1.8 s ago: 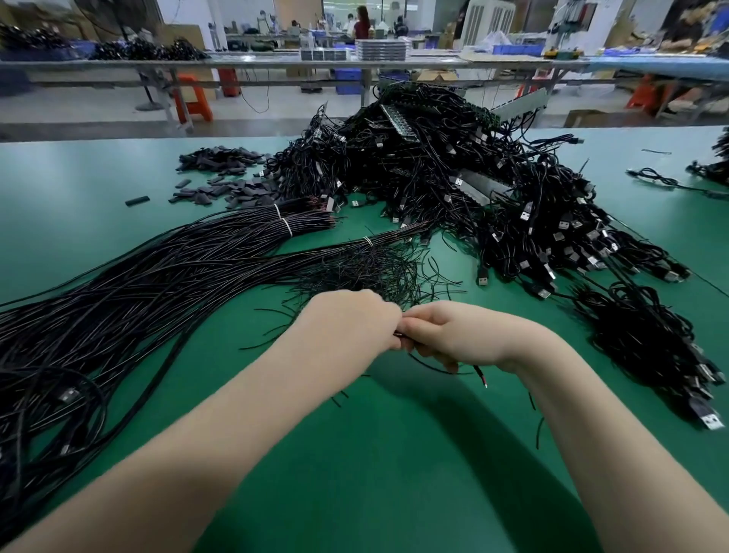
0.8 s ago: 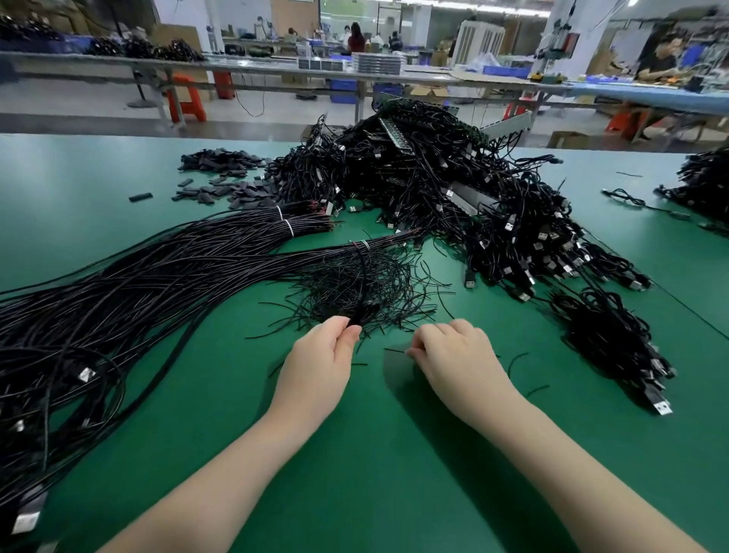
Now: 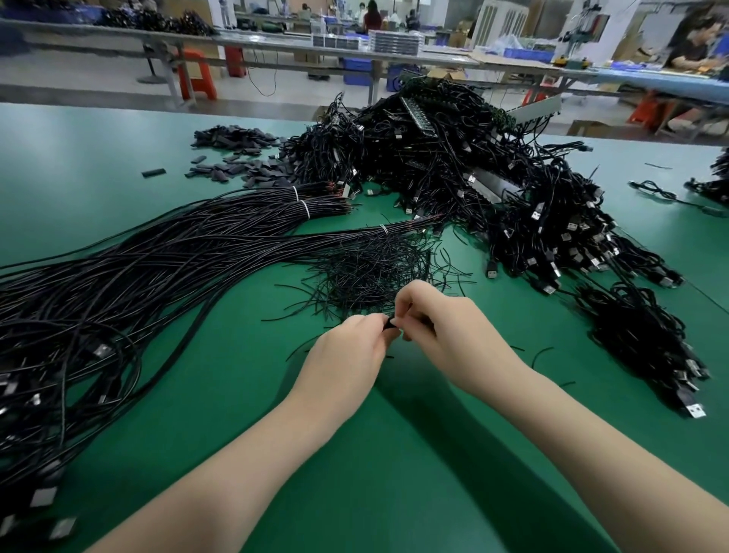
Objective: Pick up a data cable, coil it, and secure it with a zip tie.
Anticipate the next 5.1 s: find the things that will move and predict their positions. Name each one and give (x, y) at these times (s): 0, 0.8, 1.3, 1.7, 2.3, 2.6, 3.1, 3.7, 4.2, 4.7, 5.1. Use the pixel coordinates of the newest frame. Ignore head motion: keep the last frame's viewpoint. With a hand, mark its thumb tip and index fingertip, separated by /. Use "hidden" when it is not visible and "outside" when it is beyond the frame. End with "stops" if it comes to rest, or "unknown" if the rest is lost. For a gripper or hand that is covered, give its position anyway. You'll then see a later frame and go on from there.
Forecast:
black USB data cable: (387, 323) (376, 281) (361, 284) (368, 283) (371, 287) (370, 294) (363, 287) stops
black twist tie: (394, 323) (382, 289) (363, 292) (374, 285) (377, 292) stops
left hand: (393, 323)/(387, 328) (369, 293)/(384, 311) (359, 294)/(368, 290) (369, 280)/(384, 293) (375, 285)/(384, 301) (378, 287)/(383, 296) (368, 292)/(377, 304) (372, 294)/(382, 305) (371, 294)/(381, 300) (367, 292)/(374, 305) (370, 294)/(381, 305)
right hand: (394, 315)/(398, 314) (383, 291)/(395, 299) (367, 298)/(363, 303) (370, 291)/(361, 289) (386, 297)/(384, 300) (396, 288)/(391, 290) (375, 291)/(369, 306) (392, 288)/(389, 304) (369, 296)/(369, 309) (383, 279)/(374, 308) (365, 302)/(373, 307)

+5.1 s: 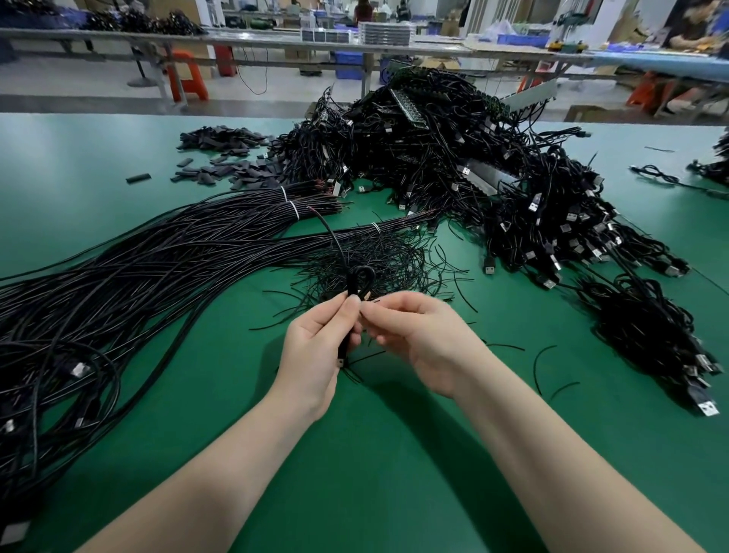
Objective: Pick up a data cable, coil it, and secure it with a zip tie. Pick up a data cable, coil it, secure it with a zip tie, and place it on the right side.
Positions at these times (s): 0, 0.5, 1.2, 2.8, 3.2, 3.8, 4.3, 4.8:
black USB data cable: (357, 292) (358, 291) (374, 290) hidden hidden hidden hidden hidden
black USB data cable: hidden hidden hidden (182, 100) (285, 153) (414, 264) (406, 282) (350, 262)
left hand: (359, 298)/(371, 310) (360, 300)/(372, 310) (374, 312)/(385, 283) (117, 87)/(118, 88) (275, 156)/(286, 144) (260, 253)/(265, 257) (369, 201)/(377, 217) (383, 213)/(410, 241)
right hand: (353, 308)/(362, 313) (366, 294)/(364, 323) (359, 272)/(346, 312) (603, 302)/(606, 274) (287, 156)/(283, 135) (662, 290)/(661, 295) (387, 243)/(378, 279) (338, 276)/(334, 319)

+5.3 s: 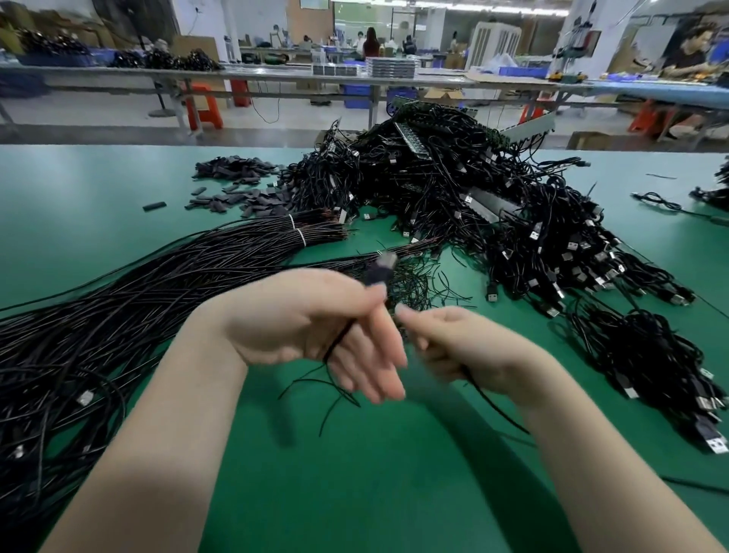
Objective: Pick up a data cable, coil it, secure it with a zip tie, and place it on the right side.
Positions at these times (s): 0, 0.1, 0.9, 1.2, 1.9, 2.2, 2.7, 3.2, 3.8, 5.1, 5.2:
black USB data cable: (347, 327) (374, 317) (341, 254) (381, 299) (359, 277) (351, 282) (382, 277) (391, 292) (421, 310) (349, 316) (356, 314)
left hand: (401, 285)/(408, 346) (404, 291)/(411, 339) (344, 183)/(390, 203) (400, 257)/(430, 283) (362, 207)/(372, 237) (372, 224)/(376, 261) (388, 229)/(416, 262) (394, 231)/(424, 251) (403, 290)/(419, 230) (348, 321)/(350, 345) (354, 322)/(354, 350)
right hand: (392, 313)/(419, 352) (404, 275)/(414, 315) (364, 343)/(366, 385) (430, 243)/(407, 277) (380, 289)/(370, 296) (366, 283)/(360, 304) (360, 277)/(378, 305) (380, 262)/(373, 289) (414, 297)/(421, 323) (476, 306)/(486, 310) (454, 305)/(453, 298)

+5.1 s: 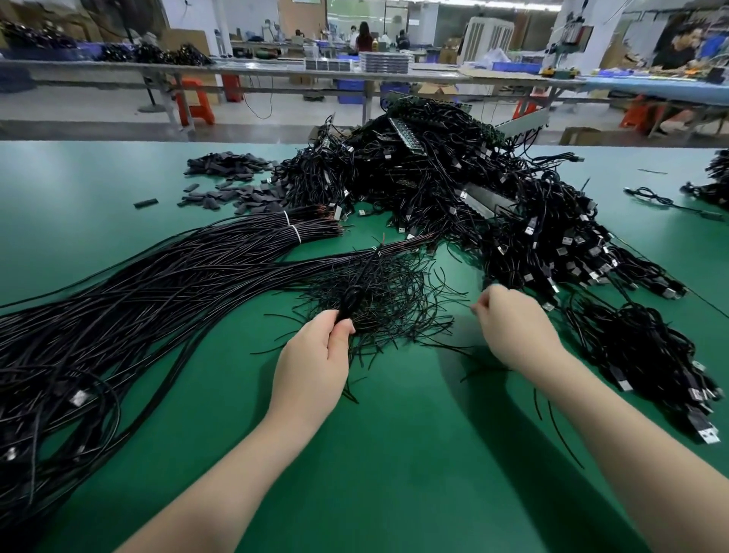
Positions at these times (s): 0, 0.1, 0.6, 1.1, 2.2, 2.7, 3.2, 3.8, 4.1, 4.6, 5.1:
black USB data cable: (345, 312) (352, 311) (373, 327) (373, 330) (404, 311) (368, 306) (365, 294) (351, 320) (349, 322) (364, 295) (351, 319)
black twist tie: (458, 301) (458, 301) (381, 332) (380, 336) (414, 313) (372, 319) (367, 309) (361, 314) (362, 305) (371, 300) (362, 305)
left hand: (345, 318)/(346, 342) (351, 319)/(351, 347) (366, 327)/(360, 347) (369, 326)/(359, 349) (397, 323)/(406, 348) (359, 310)/(372, 340) (357, 298)/(372, 298) (358, 307)/(361, 319) (361, 299)/(368, 307) (363, 299)/(375, 293) (359, 303)/(360, 312)
right hand: (472, 301)/(482, 305) (451, 301)/(450, 294) (388, 323)/(373, 326) (390, 327)/(379, 337) (398, 315)/(406, 325) (371, 313)/(376, 330) (364, 305)/(357, 309) (372, 314)/(373, 315) (384, 300)/(370, 292) (371, 307)/(363, 308) (383, 301)/(370, 297)

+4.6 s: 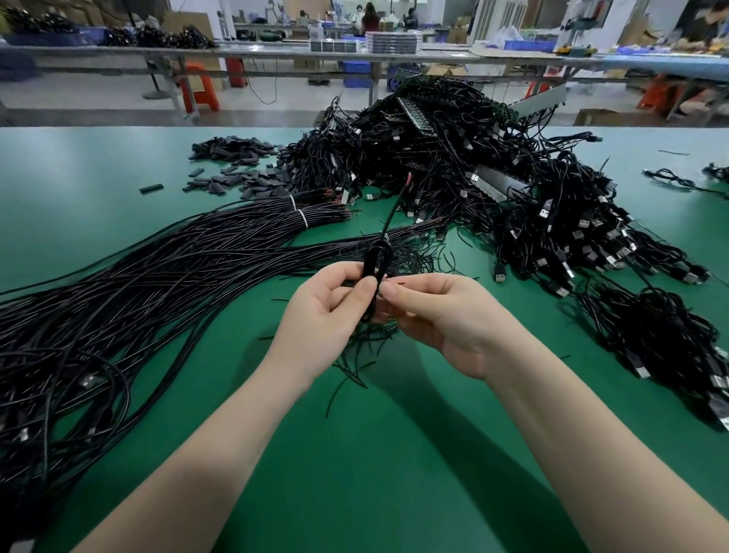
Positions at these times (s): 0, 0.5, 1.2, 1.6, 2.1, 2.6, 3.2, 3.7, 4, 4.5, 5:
black USB data cable: (374, 277) (361, 302) (368, 298) (365, 283) (358, 271) (366, 294) (369, 290) (381, 301) (377, 294) (446, 275) (709, 322)
black twist tie: (382, 282) (371, 288) (376, 284) (373, 281) (369, 273) (374, 283) (373, 279) hidden hidden hidden hidden
left hand: (373, 281)/(385, 275) (368, 286)/(369, 294) (380, 289)/(380, 292) (362, 276)/(368, 262) (363, 271)/(367, 262) (376, 286)/(382, 294) (373, 284)/(382, 279) (364, 268)/(405, 280) (363, 270)/(397, 282) (379, 279)/(398, 282) (239, 270)/(232, 249)
right hand: (381, 289)/(372, 290) (393, 284)/(380, 279) (393, 281)/(389, 280) (375, 277)/(374, 289) (383, 273)/(380, 270) (391, 280)/(391, 279) (384, 279)/(382, 278) (366, 274)/(394, 244) (366, 277)/(358, 279) (458, 234)/(435, 239) (718, 281)/(692, 312)

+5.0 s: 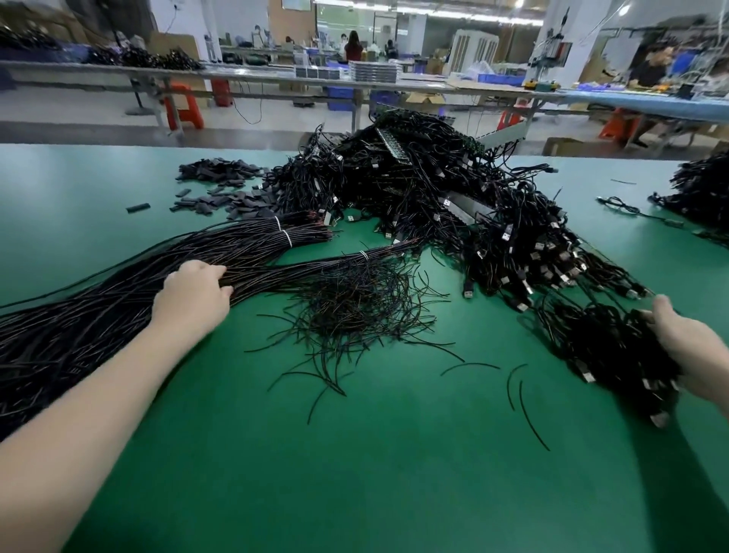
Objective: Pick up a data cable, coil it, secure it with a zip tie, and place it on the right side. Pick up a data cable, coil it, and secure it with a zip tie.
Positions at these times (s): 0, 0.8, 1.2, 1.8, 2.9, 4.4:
black USB data cable: (226, 280) (217, 119) (287, 135) (359, 345) (330, 296) (350, 253)
left hand: (225, 287)/(218, 268) (193, 109)/(187, 114) (259, 184)/(273, 182) (313, 281)/(309, 281) (370, 246)/(408, 318) (341, 204)/(392, 220)
right hand: (649, 297)/(632, 325) (540, 227)/(544, 200) (369, 43)/(359, 42) (507, 431)/(511, 398) (350, 331)/(377, 350) (369, 280)/(369, 314)

